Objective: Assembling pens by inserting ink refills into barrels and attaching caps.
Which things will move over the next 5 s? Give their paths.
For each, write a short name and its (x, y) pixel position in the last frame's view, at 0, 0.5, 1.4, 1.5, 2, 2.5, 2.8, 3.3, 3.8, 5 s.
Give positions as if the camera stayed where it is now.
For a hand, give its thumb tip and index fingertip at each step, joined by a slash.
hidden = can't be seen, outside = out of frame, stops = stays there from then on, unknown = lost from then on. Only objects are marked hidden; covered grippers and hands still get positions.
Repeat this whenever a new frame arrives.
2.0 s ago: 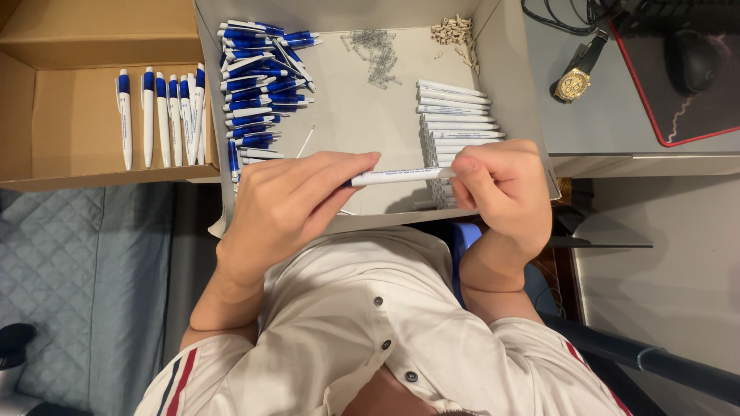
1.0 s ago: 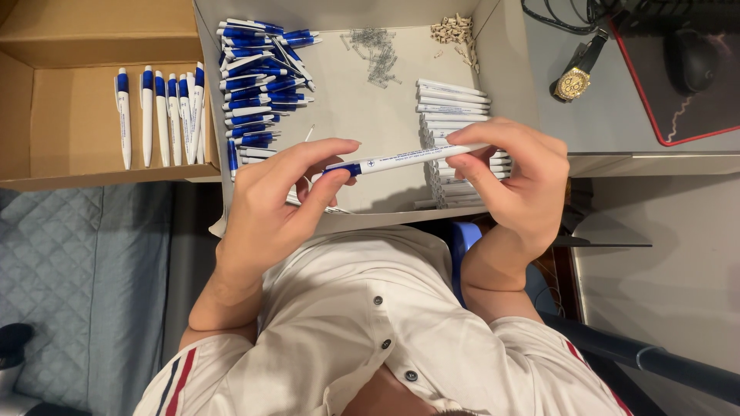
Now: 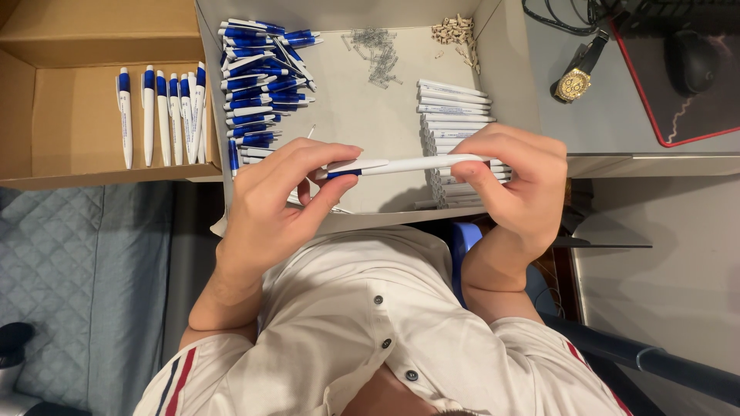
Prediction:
left hand: (353, 174)/(354, 158) (351, 171)/(357, 167) (353, 179)/(349, 159) (349, 176)/(348, 160) (351, 173)/(342, 153) (356, 175)/(341, 155) (358, 180)/(345, 159) (359, 183)/(345, 173) (339, 188)/(351, 145) (342, 173)/(345, 155)
right hand: (459, 158)/(454, 164) (470, 164)/(485, 202) (461, 150)/(453, 152) (455, 154)/(453, 147) (447, 153)/(453, 148) (445, 158)/(447, 154) (451, 157)/(447, 162) (464, 159)/(476, 202) (459, 155)/(455, 149) (444, 157)/(450, 152)

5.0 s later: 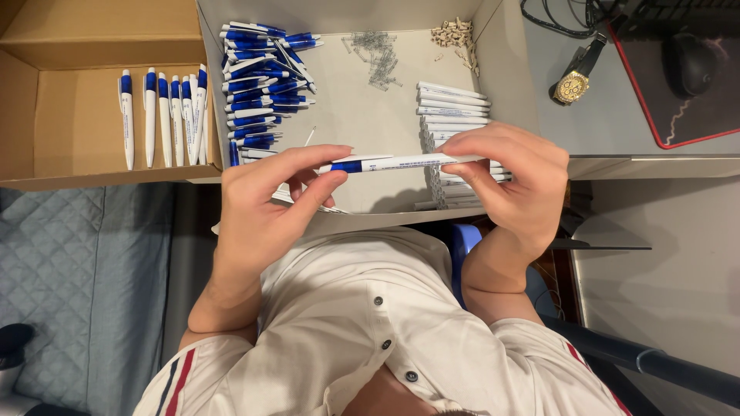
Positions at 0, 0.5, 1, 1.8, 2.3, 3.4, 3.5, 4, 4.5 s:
white pen with blue cap: (402, 162) (185, 116) (39, 115) (149, 97) (175, 110) stops
thin white ink refill: (310, 138) (310, 138) (310, 138) (310, 138) (310, 138) hidden hidden (320, 144) (326, 147)
left hand: (342, 173)/(345, 156) (111, 134)/(80, 129) outside/(6, 112) (157, 93)/(129, 53) (170, 85)/(146, 51) (300, 150)/(287, 147) (299, 152)/(288, 146) (287, 147)/(291, 152) (313, 149)/(303, 146)
right hand: (443, 157)/(449, 153) (464, 149)/(452, 149) (527, 265)/(460, 310) (499, 412)/(471, 413) unknown

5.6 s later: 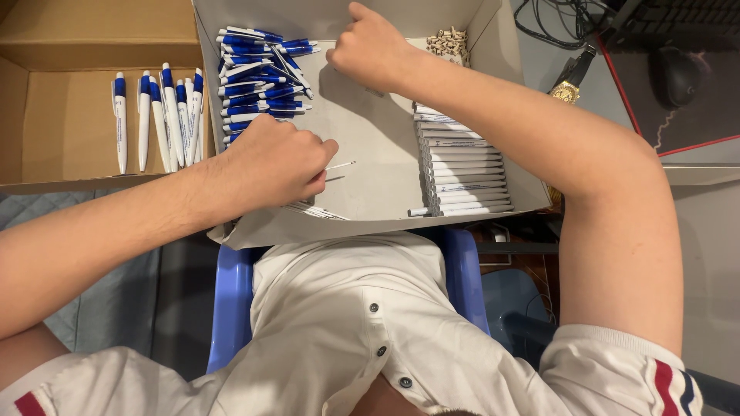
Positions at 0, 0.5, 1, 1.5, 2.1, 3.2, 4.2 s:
thin white ink refill: (326, 169) (327, 166) (337, 154) (363, 182) (367, 187) (365, 186) (357, 184)
small metal spring: hidden hidden hidden (401, 180) (400, 186) (394, 186) (371, 184)
left hand: (314, 164)/(302, 163) (314, 163)/(301, 162) (322, 152)/(305, 152) (350, 177)/(328, 180) (348, 186)/(342, 177) (347, 186)/(340, 177) (343, 185)/(340, 183)
right hand: (368, 52)/(361, 67) (349, 50)/(350, 54) (390, 58)/(389, 58) (413, 182)/(401, 170) (412, 195)/(401, 179) (413, 195)/(398, 175) (438, 103)/(444, 104)

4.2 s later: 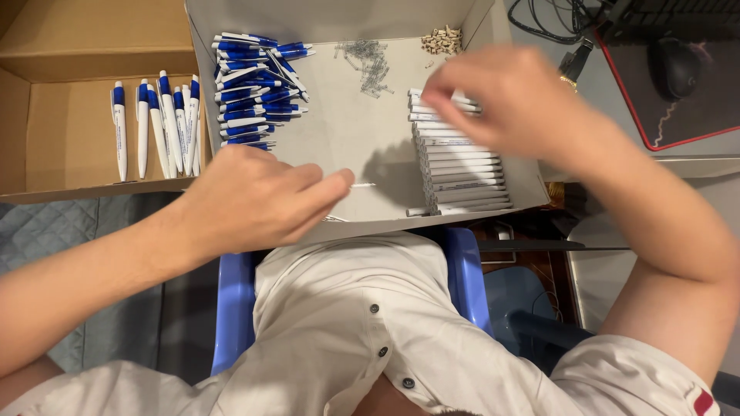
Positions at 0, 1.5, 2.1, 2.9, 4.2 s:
thin white ink refill: (347, 185) (331, 183) (332, 183) (340, 180) hidden
small metal spring: (363, 185) (343, 181) (348, 183) (354, 179) hidden
white pen barrel: (416, 92) (433, 92) (432, 77) (395, 177) (369, 191)
left hand: (334, 187)/(331, 185) (326, 182)/(295, 190) (324, 186)/(318, 179) (332, 181)/(326, 173) (360, 191)/(344, 184)
right hand: (427, 101)/(435, 102) (445, 94)/(443, 98) (446, 88)/(449, 76) (401, 182)/(370, 167) (381, 190)/(396, 173)

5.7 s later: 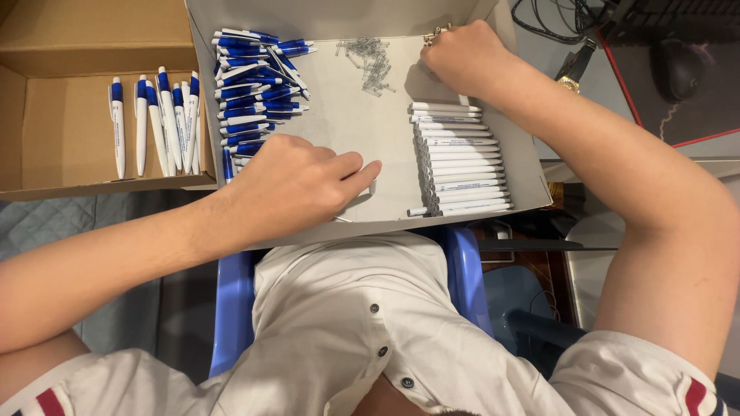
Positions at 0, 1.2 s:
white pen barrel: (363, 192) (365, 173)
left hand: (346, 167)/(351, 174) (373, 177)/(355, 183)
right hand: (450, 62)/(446, 65) (392, 164)/(375, 160)

